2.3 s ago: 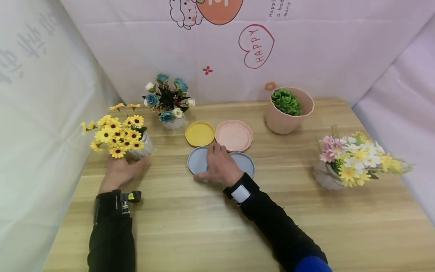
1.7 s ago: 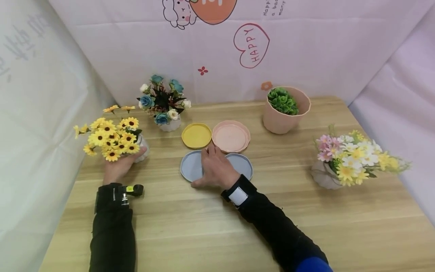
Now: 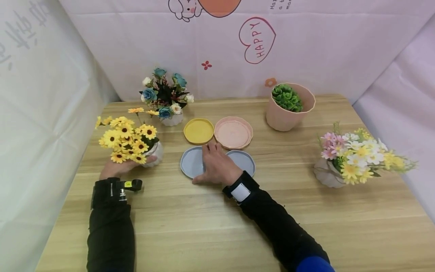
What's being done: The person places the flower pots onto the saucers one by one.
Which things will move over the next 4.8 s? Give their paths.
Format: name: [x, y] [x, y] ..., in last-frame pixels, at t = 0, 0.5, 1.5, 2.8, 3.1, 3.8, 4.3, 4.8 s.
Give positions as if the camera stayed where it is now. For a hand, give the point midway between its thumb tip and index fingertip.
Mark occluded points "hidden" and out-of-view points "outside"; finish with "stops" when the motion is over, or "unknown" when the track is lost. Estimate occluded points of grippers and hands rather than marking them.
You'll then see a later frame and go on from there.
white pot of yellow sunflowers: [137, 142] [149, 145] [172, 147] [190, 151] [185, 151] [159, 150] [140, 148] [124, 144]
blue-gray saucer: [196, 163] [196, 163] [195, 164] [196, 167] [193, 168] [167, 169] [149, 167] [136, 163]
left hand: [144, 149] [157, 150] [181, 149] [194, 158] [190, 158] [162, 159] [144, 157] [131, 155]
right hand: [202, 163] [202, 163] [202, 161] [195, 160] [191, 159] [167, 160] [157, 160] [147, 151]

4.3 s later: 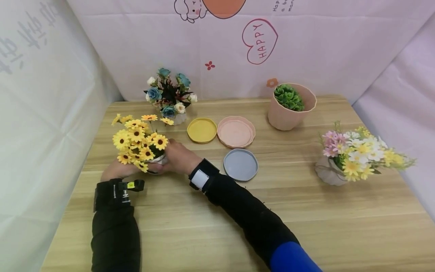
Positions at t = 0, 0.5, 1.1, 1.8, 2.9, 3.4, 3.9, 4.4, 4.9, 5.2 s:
white pot of yellow sunflowers: [145, 147] [130, 143] [121, 140] stops
blue-gray saucer: [156, 164] [142, 161] [136, 157] stops
yellow saucer: [202, 130] [202, 130] [202, 130] [202, 130] [201, 132] [204, 137] [206, 153] [207, 160] stops
left hand: [149, 156] [136, 153] [135, 150] [127, 167] [176, 128] [175, 109] unknown
right hand: [161, 158] [151, 149] [143, 146] [166, 141] [207, 132] [210, 136] [213, 153] [215, 160] stops

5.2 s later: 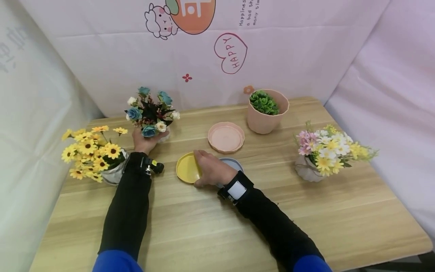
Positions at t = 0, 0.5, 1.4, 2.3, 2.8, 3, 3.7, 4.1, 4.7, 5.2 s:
white pot of blue and cream roses: [152, 116] [153, 120] [158, 129] hidden hidden hidden [160, 132] [171, 133] [185, 144] [187, 146]
left hand: [162, 122] [163, 127] [166, 135] unknown
right hand: [198, 167] [198, 167] [198, 167] [198, 167] [197, 166] [196, 165] [195, 162] [192, 156] stops

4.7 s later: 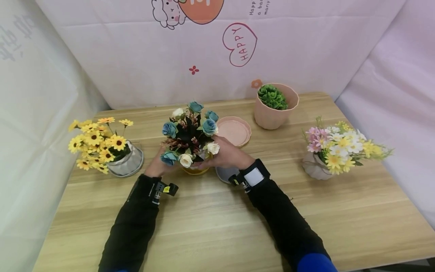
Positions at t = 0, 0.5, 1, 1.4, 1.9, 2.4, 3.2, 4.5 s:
white pot of blue and cream roses: [191, 138] [193, 140] [193, 142] [194, 143] [194, 142] [193, 142] [180, 134] [158, 120]
left hand: [189, 150] [194, 151] [195, 152] stops
right hand: [199, 152] [200, 153] [200, 154] [201, 157] [199, 157] [197, 156] [187, 152] [173, 139]

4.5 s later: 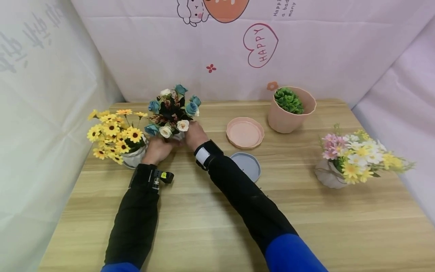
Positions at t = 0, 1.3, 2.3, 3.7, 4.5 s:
pot of pink, white and yellow daisies: [349, 160] [349, 160] [351, 160] [349, 158] [340, 158]
left hand: [180, 135] [185, 143] [243, 168] unknown
right hand: [186, 136] [210, 136] [333, 168] [339, 155] [329, 154]

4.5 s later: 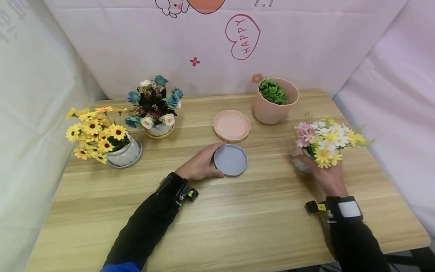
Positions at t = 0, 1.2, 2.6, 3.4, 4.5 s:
pot of pink, white and yellow daisies: [322, 147] [285, 146] [245, 140] [230, 146] [232, 146]
right hand: [311, 144] [277, 145] [241, 142] [230, 145] [232, 156]

